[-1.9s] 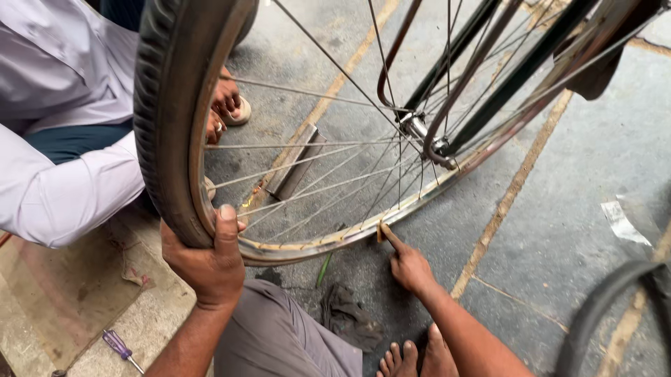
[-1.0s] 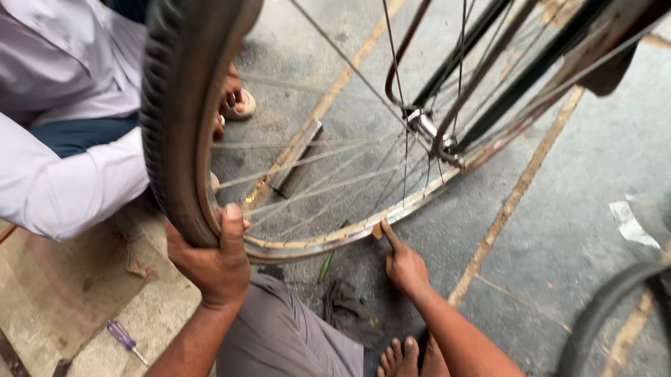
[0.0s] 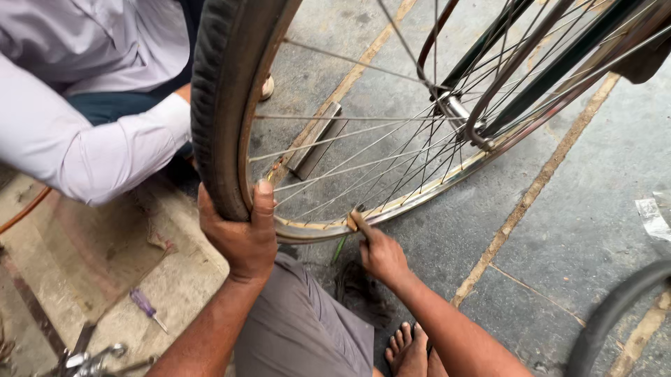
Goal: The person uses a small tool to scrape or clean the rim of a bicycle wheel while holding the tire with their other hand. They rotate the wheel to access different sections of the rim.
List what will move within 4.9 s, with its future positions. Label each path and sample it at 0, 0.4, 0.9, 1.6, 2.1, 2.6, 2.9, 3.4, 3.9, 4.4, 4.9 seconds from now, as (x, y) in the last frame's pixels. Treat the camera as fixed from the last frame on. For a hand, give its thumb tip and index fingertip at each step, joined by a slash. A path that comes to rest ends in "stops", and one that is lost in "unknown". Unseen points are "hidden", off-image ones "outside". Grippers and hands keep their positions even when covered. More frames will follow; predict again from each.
bicycle front wheel: (451, 107) (453, 114) (459, 101) (453, 122) (464, 110) (451, 115) (457, 134) (458, 131) (456, 133) (450, 131) (451, 140)
small brown sandpaper piece: (352, 221) (360, 231) (351, 211) (356, 232) (362, 214) (371, 232) (383, 243) (379, 247) (381, 246) (390, 239) (399, 246)
left hand: (268, 184)/(242, 183) (274, 189)/(248, 188) (281, 191)/(253, 189) (279, 190)/(254, 190) (284, 195)/(254, 194) (284, 198)/(259, 199) (292, 216)/(269, 215) (293, 210)/(274, 213) (295, 209)/(275, 213) stops
right hand: (368, 255)/(361, 221) (368, 250)/(360, 214) (363, 253)/(356, 219) (362, 252)/(358, 212) (364, 258)/(365, 221) (366, 261)/(374, 236) (382, 252)/(388, 237) (378, 262)/(379, 250) (386, 261)/(384, 241) (390, 264)/(388, 239) (391, 269)/(391, 247)

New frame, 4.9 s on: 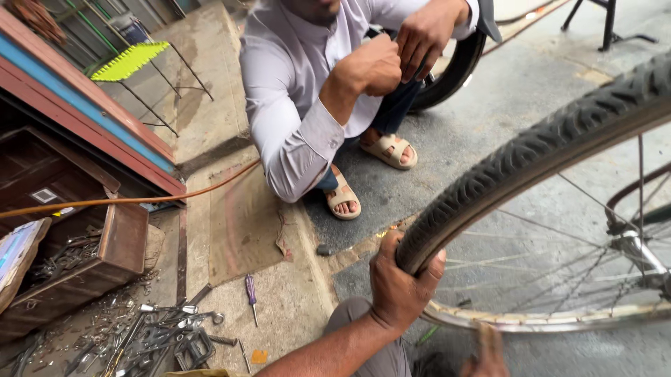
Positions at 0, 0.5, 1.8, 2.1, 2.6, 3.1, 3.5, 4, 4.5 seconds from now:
bicycle front wheel: (633, 247) (625, 238) (634, 226) (632, 228) (635, 226) (629, 220) (640, 231) (628, 227) outside
small brown sandpaper piece: (483, 329) (457, 311) (461, 301) (462, 300) (450, 298) (447, 294) (452, 306) (554, 312) hidden
left hand: (442, 249)/(414, 246) (437, 239)/(409, 241) (428, 231)/(398, 220) (427, 231)/(397, 217) (426, 231)/(398, 221) (425, 230)/(397, 223) (432, 229)/(402, 219) (424, 238)/(394, 234) (458, 319)/(441, 268)
right hand: (466, 348)/(474, 325) (451, 342)/(465, 311) (462, 328)/(470, 291) (459, 328)/(467, 293) (451, 326)/(459, 294) (451, 326)/(460, 294) (446, 319)/(455, 288) (550, 317)/(548, 305) outside

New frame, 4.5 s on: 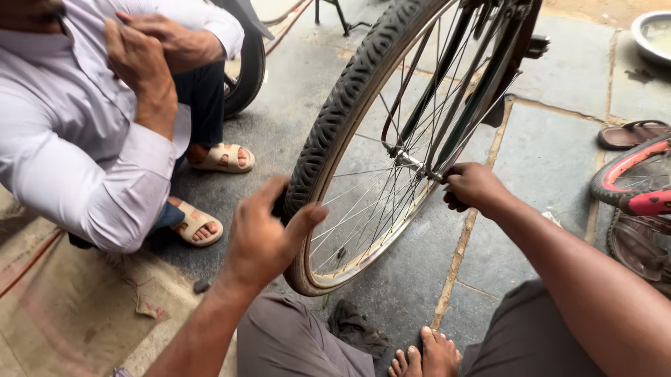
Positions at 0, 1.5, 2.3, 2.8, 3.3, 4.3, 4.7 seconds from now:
bicycle front wheel: (409, 161) (393, 162) (406, 141) (394, 145) (387, 145) (387, 143) (385, 148)
small brown sandpaper piece: hidden hidden (416, 237) (378, 231) (398, 203) (394, 202) (402, 207)
left hand: (322, 218)/(306, 205) (315, 266)/(299, 254) (315, 230)/(302, 234) (294, 215)/(284, 225) (284, 216)/(269, 222) (284, 213)/(274, 226) (280, 217)/(272, 229)
right hand: (451, 182)/(442, 186) (416, 180)/(421, 185) (414, 230)/(414, 227) (386, 218)/(389, 222) (395, 205)/(402, 210) (396, 204)/(402, 206) (405, 200)/(409, 202)

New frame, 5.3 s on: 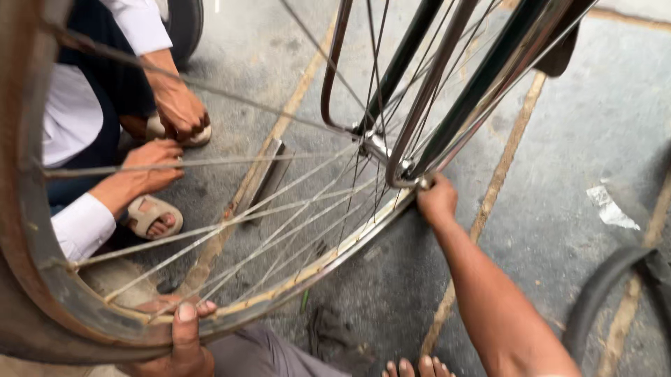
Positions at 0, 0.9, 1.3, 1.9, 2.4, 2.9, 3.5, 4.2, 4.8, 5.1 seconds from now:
bicycle front wheel: (375, 147) (374, 145) (370, 137) (370, 143) (350, 162) (359, 166) (356, 157) stops
small brown sandpaper piece: (403, 198) (390, 216) (371, 232) (331, 256) (295, 272) (306, 270) (312, 258) (301, 251) (301, 257) (318, 262)
left hand: (183, 296)/(192, 302) (180, 298)/(192, 305) (184, 290)/(184, 290) (200, 278)/(184, 283) (187, 278)/(160, 281) (192, 283)/(175, 280) (194, 282)/(169, 276) (195, 288)/(171, 283) (195, 283)/(174, 276) (191, 280)/(173, 278)
right hand: (419, 174)/(426, 168) (392, 207)/(400, 214) (361, 225)/(365, 231) (320, 260)/(330, 259) (306, 295)/(304, 257) (314, 301)/(303, 259) (316, 291)/(313, 247) (318, 291)/(311, 252) (318, 296)/(311, 257) (324, 284)/(325, 244)

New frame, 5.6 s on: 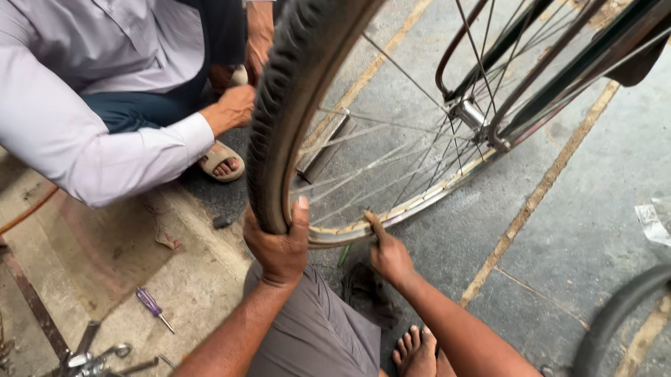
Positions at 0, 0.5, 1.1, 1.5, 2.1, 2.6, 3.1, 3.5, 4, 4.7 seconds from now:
bicycle front wheel: (470, 115) (470, 121) (471, 115) (472, 109) (474, 113) (471, 112) (469, 110) (468, 114) (465, 108) (483, 132)
small brown sandpaper piece: (368, 217) (379, 224) (382, 220) (371, 212) (393, 222) (403, 221) (375, 223) (375, 227) (369, 227) (352, 254)
left hand: (301, 198)/(284, 193) (299, 197)/(280, 192) (301, 202)/(285, 198) (303, 202)/(283, 197) (303, 203)/(285, 196) (302, 200)/(285, 198) (301, 200)/(284, 199) (301, 200)/(287, 201) (301, 199)/(286, 199) (319, 215)/(301, 213)
right hand: (377, 250)/(374, 214) (383, 247)/(378, 212) (386, 248)/(383, 213) (379, 255)/(377, 220) (385, 246)/(389, 217) (393, 229)/(396, 222) (383, 235)/(378, 219) (388, 239)/(379, 219) (384, 249)/(377, 226) (368, 263)/(364, 246)

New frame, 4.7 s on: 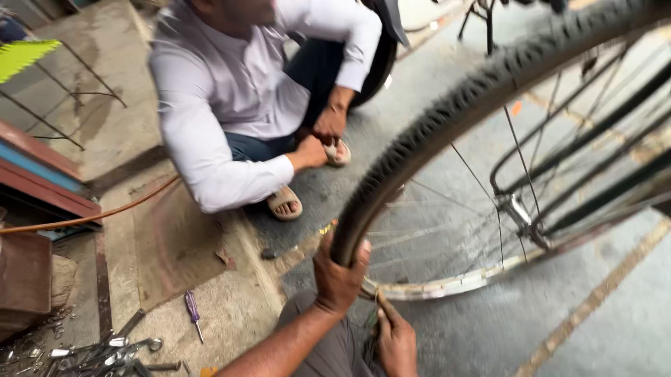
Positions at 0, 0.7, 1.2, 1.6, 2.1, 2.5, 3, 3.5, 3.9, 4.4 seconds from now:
bicycle front wheel: (516, 214) (532, 222) (509, 230) (513, 243) (499, 208) (501, 199) (481, 207) (469, 212) (472, 203) (474, 208)
small brown sandpaper piece: (379, 296) hidden hidden hidden hidden (496, 298) (513, 251) (489, 262) (502, 250) (524, 250)
left hand: (368, 246)/(352, 242) (401, 221)/(371, 166) (497, 200)/(440, 149) (459, 262)/(426, 228) (370, 255)/(343, 245) (370, 238)/(348, 231) (366, 231)/(349, 219) (352, 220)/(337, 226) stops
right hand: (392, 308)/(390, 291) (574, 283)/(564, 282) (515, 269)/(526, 286) (516, 262)/(518, 270) (517, 293)/(520, 302) (495, 290)/(500, 282) (503, 265)/(505, 263) (504, 284)/(495, 255) (516, 284)/(507, 265) (523, 278)/(513, 259)

